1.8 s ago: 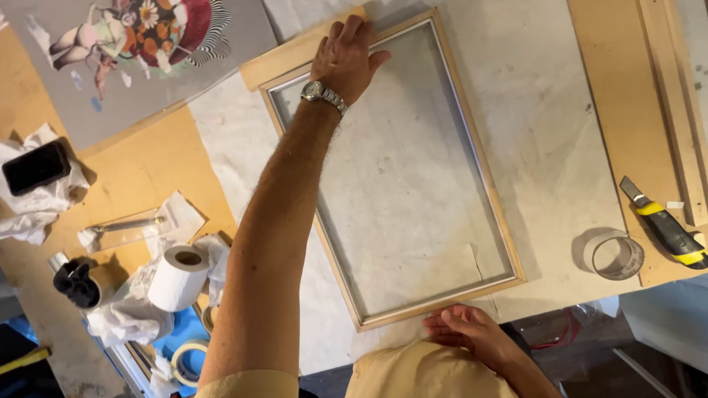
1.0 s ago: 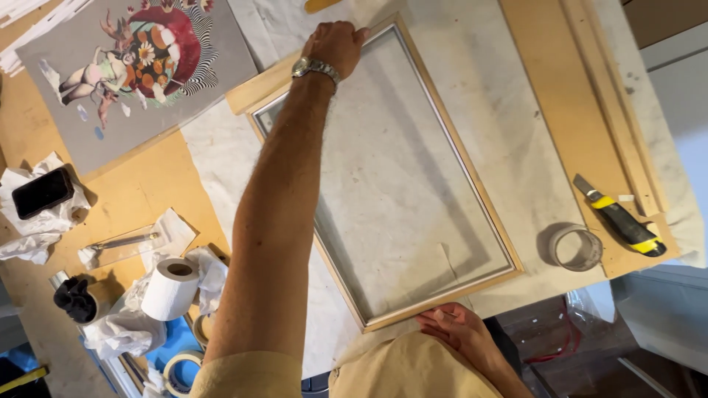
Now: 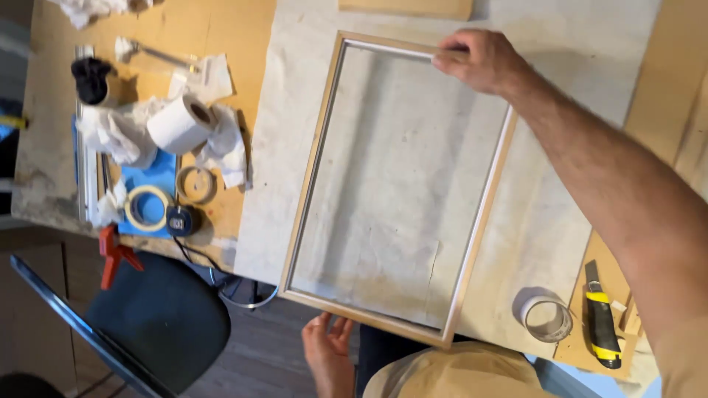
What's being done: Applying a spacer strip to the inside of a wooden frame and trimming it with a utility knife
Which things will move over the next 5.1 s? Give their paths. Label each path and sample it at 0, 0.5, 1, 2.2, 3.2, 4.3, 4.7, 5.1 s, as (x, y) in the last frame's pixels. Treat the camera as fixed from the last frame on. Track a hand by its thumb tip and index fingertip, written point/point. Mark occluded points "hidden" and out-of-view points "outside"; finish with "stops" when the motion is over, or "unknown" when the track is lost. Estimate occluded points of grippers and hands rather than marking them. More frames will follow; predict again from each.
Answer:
wooden frame with glass: (400, 190) (409, 155) (399, 166) (392, 162) (394, 177) stops
thin white spacer strip: (365, 313) (365, 313) (365, 313) (305, 334) (306, 352) outside outside outside
roll of white double-sided tape: (545, 316) (545, 316) (545, 316) (545, 316) (545, 316) (545, 316) (540, 305) (501, 366)
left hand: (316, 320)/(319, 320) (344, 297)/(344, 301) (327, 295)/(333, 295) (296, 279)/(293, 269) (274, 289)/(269, 289) (428, 344)/(432, 342) (444, 351)/(451, 349) (437, 336)/(446, 328)

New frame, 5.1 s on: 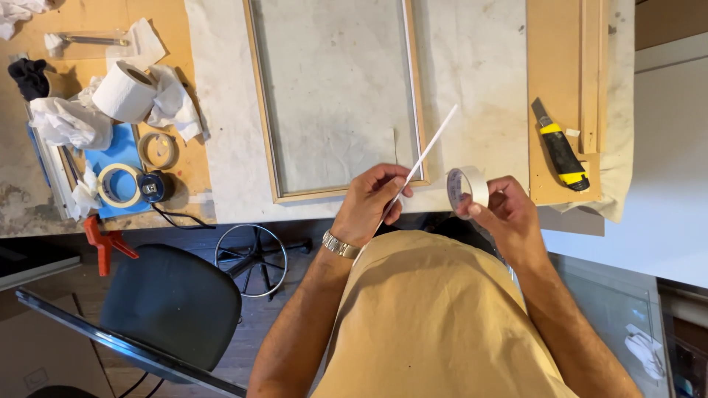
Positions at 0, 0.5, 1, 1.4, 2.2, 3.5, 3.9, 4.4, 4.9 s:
thin white spacer strip: (408, 179) (410, 169) (426, 172) (405, 170) (427, 168) (427, 175) (430, 175) stops
roll of white double-sided tape: (467, 191) (449, 194) (444, 190) (444, 199) (430, 197) (436, 191) stops
left hand: (400, 179)/(408, 172) (426, 180)/(422, 165) (450, 202)/(428, 176) (401, 183)/(405, 174) (406, 183)/(418, 168) (417, 190)/(423, 171) (420, 192)/(425, 174) (423, 193)/(425, 179) (427, 189)/(426, 186)
right hand: (464, 208)/(476, 196) (440, 234)/(456, 224) (457, 187)/(456, 165) (457, 195)/(461, 163) (435, 201)/(436, 176) (441, 175)/(454, 171) (441, 176)/(453, 176) (440, 178)/(453, 181) (435, 183)/(446, 187)

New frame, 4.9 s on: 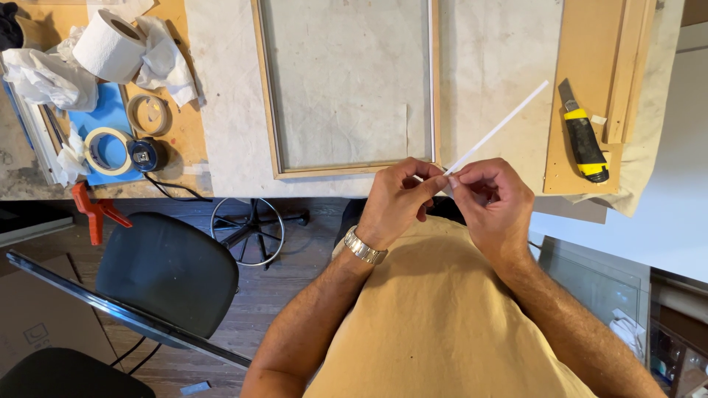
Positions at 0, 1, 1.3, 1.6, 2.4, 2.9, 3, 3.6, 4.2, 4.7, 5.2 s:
thin white spacer strip: (451, 169) (506, 169) (522, 169) (568, 128) (546, 99) (601, 117) (602, 117) (564, 104) (582, 107) (590, 103) (592, 100)
roll of white double-sided tape: (449, 186) (479, 189) (481, 169) (534, 153) (522, 105) (557, 120) (558, 123) (557, 116) (538, 122) stops
yellow and black utility knife: (584, 135) (584, 135) (588, 129) (613, 130) (545, 171) (590, 186) (591, 182) (576, 162) (588, 165) (582, 158) (583, 149)
left hand: (443, 181)/(441, 177) (473, 183)/(469, 186) (493, 176)/(483, 174) (531, 160)/(526, 144) (550, 119)/(537, 105) (522, 145)/(550, 106) (540, 133)/(552, 115) (568, 134)/(576, 100) (572, 84)/(584, 89) stops
right hand: (452, 176)/(464, 182) (506, 179)/(514, 172) (581, 154)/(607, 129) (606, 151)/(634, 125) (516, 177)/(529, 171) (563, 179)/(577, 179) (568, 180)/(584, 178) (567, 174)/(592, 162) (579, 170)/(602, 164) (576, 169)/(596, 147) (580, 160)/(597, 138)

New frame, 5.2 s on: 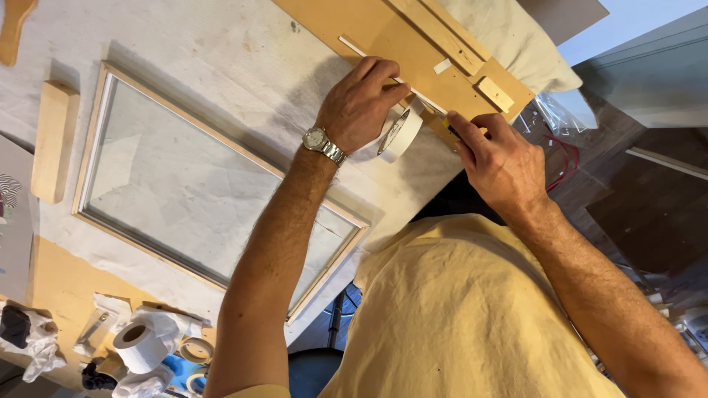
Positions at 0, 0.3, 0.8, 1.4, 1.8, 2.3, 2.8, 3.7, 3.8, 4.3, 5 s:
thin white spacer strip: (415, 93) (413, 92) (414, 93) (414, 93) (416, 93) (419, 91) (384, 107) (475, 228) (474, 233) (457, 284) (369, 332)
yellow and black utility knife: (456, 128) (455, 126) (455, 126) (457, 128) (468, 133) (519, 148) (443, 104) (455, 129) stops
left hand: (383, 93)/(400, 90) (397, 96)/(400, 93) (397, 97)/(401, 90) (397, 99)/(401, 91) (396, 99)/(402, 90) (381, 83)/(384, 74) (366, 167)/(372, 157) (483, 278)/(477, 248) (486, 277)/(477, 248) (472, 307)/(458, 277) (381, 348)/(374, 319)
right hand: (462, 142)/(455, 114) (461, 140)/(453, 114) (463, 141)/(455, 113) (468, 143)/(459, 115) (482, 151)/(471, 123) (510, 166)/(517, 135) (421, 158)/(426, 135) (466, 212)/(470, 195) (472, 219)/(480, 196) (460, 283)/(459, 288) (370, 332)/(364, 337)

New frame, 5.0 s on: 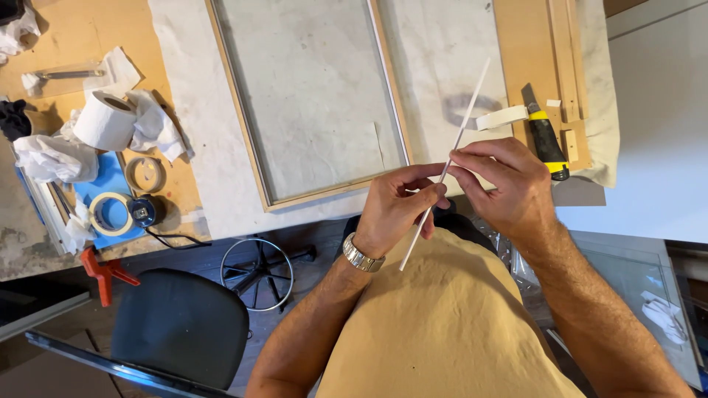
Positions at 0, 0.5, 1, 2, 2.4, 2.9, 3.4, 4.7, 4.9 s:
thin white spacer strip: (447, 166) (443, 169) (444, 172) (442, 180) (426, 190) (382, 211) (334, 191) (328, 185) (327, 186)
left hand: (442, 189)/(445, 170) (437, 196)/(441, 176) (444, 199)/(442, 178) (427, 206)/(435, 193) (404, 212)/(409, 200) (350, 223)/(357, 217) (289, 205)/(294, 203) (266, 209)/(263, 206) (267, 209)/(264, 207)
right hand: (453, 161)/(452, 157) (450, 162)/(447, 162) (456, 171)/(450, 180) (575, 113)/(579, 100) (535, 138)/(531, 123) (451, 186)/(445, 177) (400, 171)/(397, 167) (387, 166)/(388, 161) (391, 165)/(384, 165)

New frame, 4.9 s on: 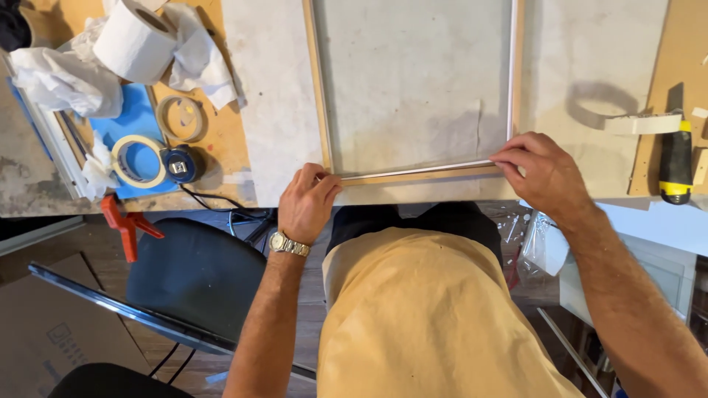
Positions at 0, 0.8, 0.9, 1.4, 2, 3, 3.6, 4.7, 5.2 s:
thin white spacer strip: (418, 170) (428, 169) (430, 168) (430, 169) (437, 168) (412, 173) (400, 174) (419, 175) (419, 175)
crumpled white paper towel: (202, 55) (202, 55) (202, 55) (202, 55) (202, 55) (202, 55) (202, 55) (190, 43) (419, 110)
left hand: (340, 185)/(337, 183) (421, 177)/(414, 176) (422, 176)/(414, 176) (422, 179)/(414, 177) (418, 173)/(420, 175) (344, 184)/(332, 186) (343, 185)/(333, 185) (202, 76)/(205, 76) (384, 160)/(384, 150)
right hand: (501, 158)/(492, 157) (508, 161)/(494, 158) (505, 160)/(502, 153) (502, 171)/(505, 164) (499, 169)/(507, 165) (462, 162)/(474, 157) (412, 171)/(424, 162) (469, 176)/(482, 178) (405, 139)/(412, 122)

